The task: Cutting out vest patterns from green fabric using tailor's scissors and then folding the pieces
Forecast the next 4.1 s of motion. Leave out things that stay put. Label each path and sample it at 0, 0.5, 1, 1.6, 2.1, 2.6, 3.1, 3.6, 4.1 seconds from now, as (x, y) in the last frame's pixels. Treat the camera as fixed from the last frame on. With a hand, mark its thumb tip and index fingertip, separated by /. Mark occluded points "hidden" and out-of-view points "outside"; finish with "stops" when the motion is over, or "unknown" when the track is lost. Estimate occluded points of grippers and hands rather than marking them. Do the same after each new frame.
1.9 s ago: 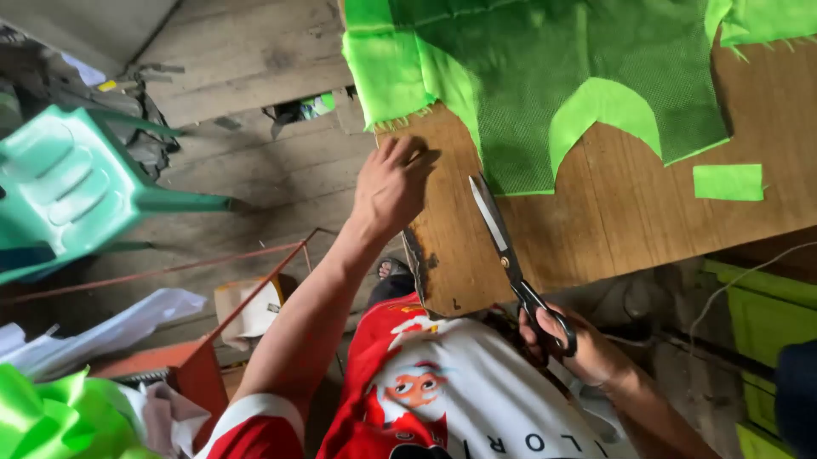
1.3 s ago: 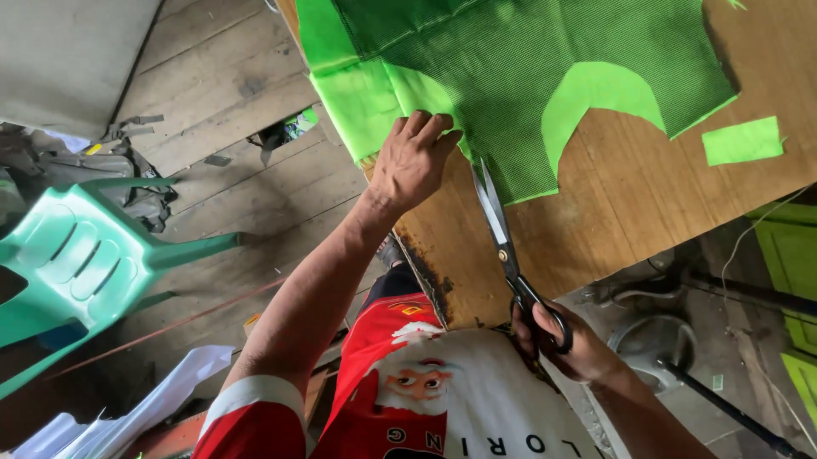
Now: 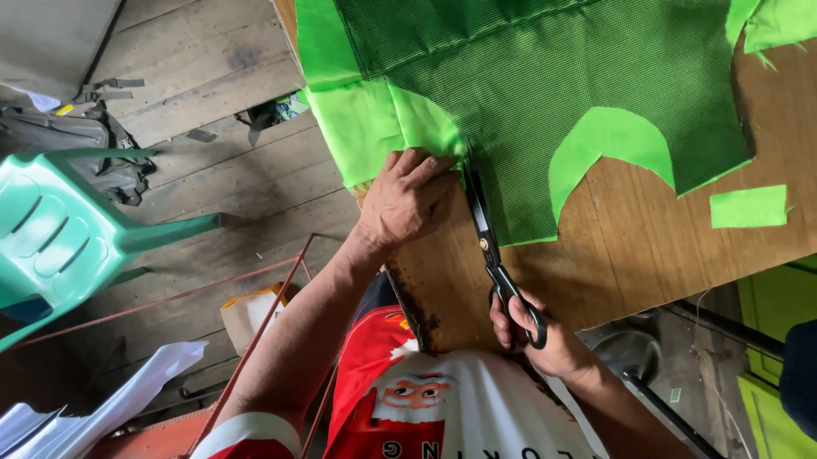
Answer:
black-handled tailor's scissors: (486, 245) (486, 224) (489, 207) (496, 177) (505, 151) (508, 124) (514, 113) (539, 118) (489, 110)
green vest fabric with dark mesh layer: (549, 66) (538, 54) (528, 40) (510, 25) (494, 17) stops
left hand: (452, 178)/(458, 180) (449, 176)/(453, 175) (445, 178)/(452, 171) (443, 171)/(447, 172) (432, 165)/(436, 180) (437, 165)/(436, 179) (441, 167)/(434, 185) stops
right hand: (514, 298)/(496, 311) (518, 277)/(503, 288) (529, 256)/(512, 266) (549, 210)/(533, 233) (563, 172)/(549, 194) (577, 140)/(568, 157) (582, 120)/(574, 144) (610, 126)/(602, 147) (552, 122)/(548, 140)

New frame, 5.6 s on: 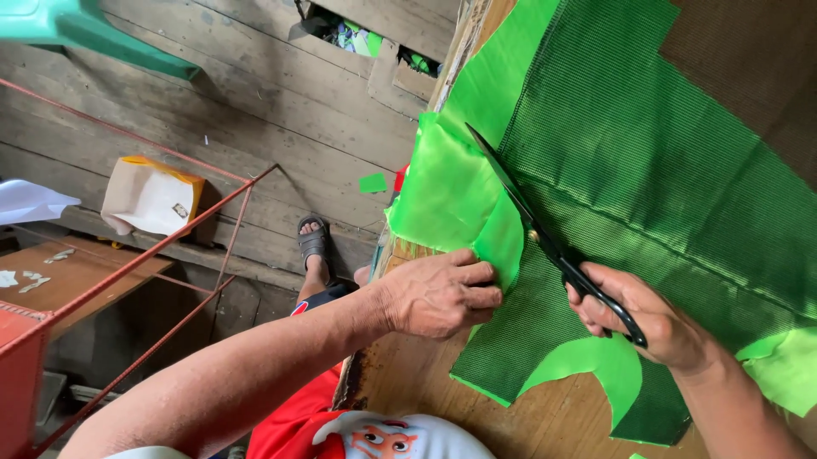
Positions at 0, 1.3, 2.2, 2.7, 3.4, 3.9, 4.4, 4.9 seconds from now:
black-handled tailor's scissors: (537, 236) (513, 307) (427, 317) (399, 320) (387, 349) (391, 350) (463, 441) (703, 458)
green vest fabric with dark mesh layer: (645, 249) (648, 269) (641, 263) (617, 243) (663, 277) (664, 275) (668, 277) (632, 266)
curved bright green fabric offcut: hidden (442, 191) (420, 211) (411, 213) (410, 216) (406, 205) (399, 211) (399, 211)
left hand: (490, 312)/(469, 312) (454, 316)/(464, 314) (434, 132)/(449, 136) (420, 134)/(447, 130) (457, 151)/(492, 155) (450, 142)/(478, 148) (633, 105)/(664, 105) outside
right hand: (585, 307)/(569, 306) (512, 350)/(516, 356) (394, 381)/(394, 384) (358, 387)/(367, 368) (363, 405)/(347, 409) (352, 399)/(348, 406) outside outside

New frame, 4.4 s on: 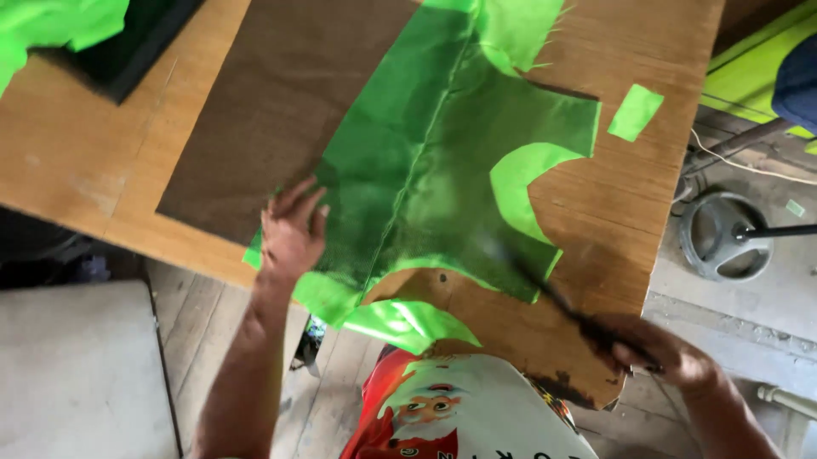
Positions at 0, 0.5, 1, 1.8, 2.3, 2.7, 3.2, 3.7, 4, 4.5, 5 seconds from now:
black-handled tailor's scissors: (562, 303) (587, 91) (581, 92) outside outside outside (556, 144) (498, 314) (487, 315) (489, 324) (476, 323)
green vest fabric with dark mesh layer: (434, 153) (440, 158) (441, 157) (441, 161) (443, 162) (442, 160) (449, 126) (424, 180) (420, 177) (428, 175) (410, 191)
left hand: (323, 207)/(322, 189) (435, 8)/outside (423, 30)/outside (441, 29)/(451, 2) (448, 45)/(450, 11) (453, 39)/(455, 11) (382, 127)/(388, 109) (365, 326)/(361, 307) (360, 334)/(355, 316) stops
right hand: (622, 353)/(595, 353) (594, 163)/(605, 149) (586, 154)/(604, 144) (572, 43)/(582, 51) (551, 40)/(568, 27) (547, 49)/(559, 36) (603, 188)/(593, 202) (552, 335)/(551, 352) (537, 341)/(547, 341) (539, 346)/(550, 362) (521, 341)/(528, 352)

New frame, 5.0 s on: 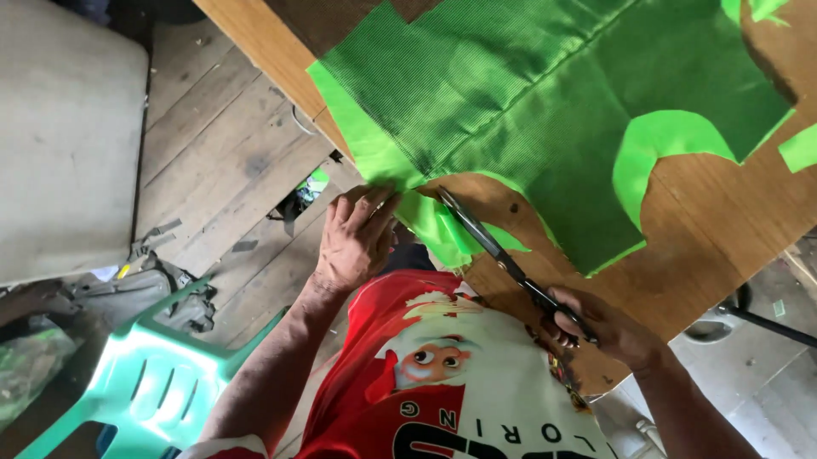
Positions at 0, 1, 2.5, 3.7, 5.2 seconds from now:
black-handled tailor's scissors: (513, 269) (467, 232) (414, 168) (504, 284) outside
green vest fabric with dark mesh layer: (549, 89) (548, 88) (557, 63) (627, 92) (627, 92)
curved bright green fabric offcut: (437, 227) (440, 230) (444, 222) (343, 235) hidden
left hand: (392, 220)/(398, 199) (386, 212)/(393, 194) (370, 208)/(385, 191) (361, 266)/(359, 264) (475, 342)/(467, 341)
right hand: (556, 309)/(549, 321) (496, 281)/(499, 289) (437, 197)/(444, 212) (551, 325)/(564, 326) outside

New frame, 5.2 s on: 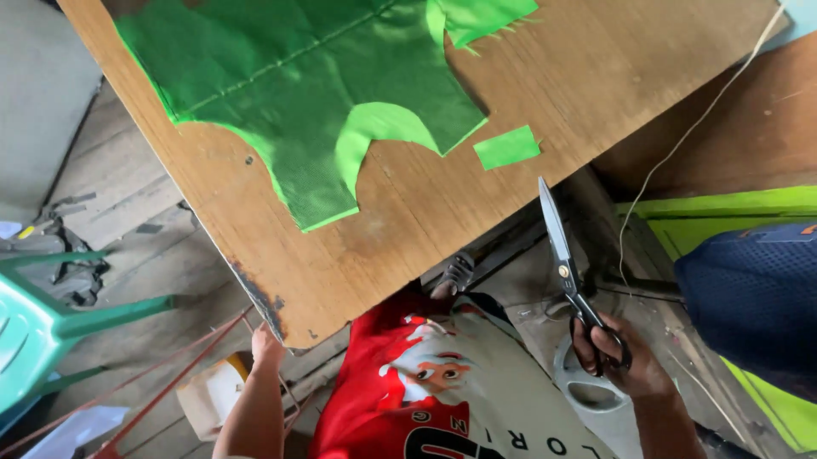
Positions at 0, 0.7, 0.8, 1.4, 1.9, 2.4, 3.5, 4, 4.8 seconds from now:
black-handled tailor's scissors: (566, 273) (503, 233) (501, 229) (496, 214) (488, 214) (507, 216) (479, 208) (478, 207) (482, 216)
green vest fabric with dark mesh layer: (313, 70) (313, 70) (313, 70) (323, 60) stops
left hand: (284, 325)/(283, 327) (301, 195)/(307, 191) (322, 189)/(334, 178) (409, 144)/(423, 133) (424, 140)/(424, 132) (426, 138)/(430, 127) (431, 130)/(432, 128) (433, 131)/(433, 130) (430, 136)/(440, 118)
right hand: (595, 332)/(576, 335) (544, 275)/(537, 297) (537, 273)/(534, 293) (534, 251)/(526, 275) (526, 249)/(518, 268) (551, 253)/(534, 274) (515, 240)/(498, 259) (510, 238)/(500, 257) (512, 251)/(510, 267)

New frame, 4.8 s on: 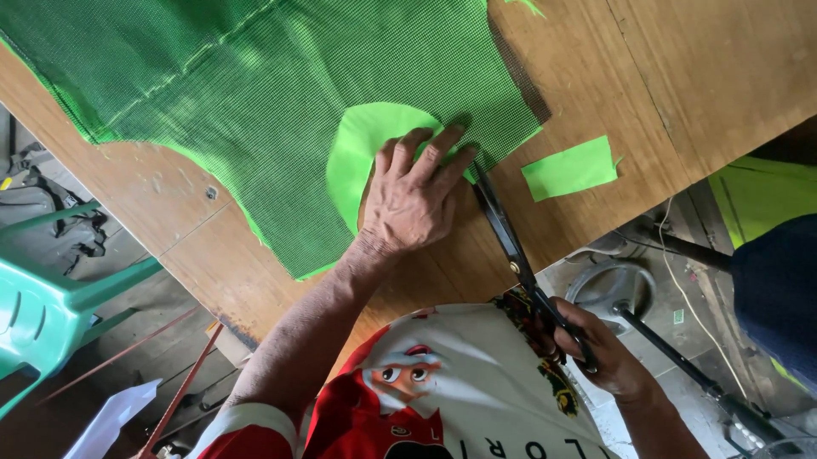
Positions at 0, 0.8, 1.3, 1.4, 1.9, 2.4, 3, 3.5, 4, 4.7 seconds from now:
black-handled tailor's scissors: (518, 266) (507, 262) (503, 249) (501, 248) (504, 233) (510, 206) (521, 158) (523, 131) (520, 112) (507, 88)
green vest fabric with dark mesh layer: (287, 61) (287, 62) (278, 58) (276, 59) (275, 50) (280, 54) (296, 62) (304, 45) (304, 26) (291, 27)
left hand: (456, 176)/(471, 148) (452, 172)/(456, 174) (448, 174)/(454, 168) (448, 174)/(452, 171) (441, 172)/(447, 172) (433, 171)/(440, 168) (427, 163)/(430, 177) (424, 168)/(427, 187) (437, 165)/(434, 178) (430, 161)/(428, 185)
right hand: (557, 333)/(549, 338) (539, 329)/(531, 328) (528, 313)/(525, 317) (525, 311)/(526, 319) (529, 296)/(528, 300) (554, 263)/(547, 268) (584, 197)/(581, 206) (594, 154)/(595, 166) (590, 122)/(600, 137) (579, 85)/(588, 98)

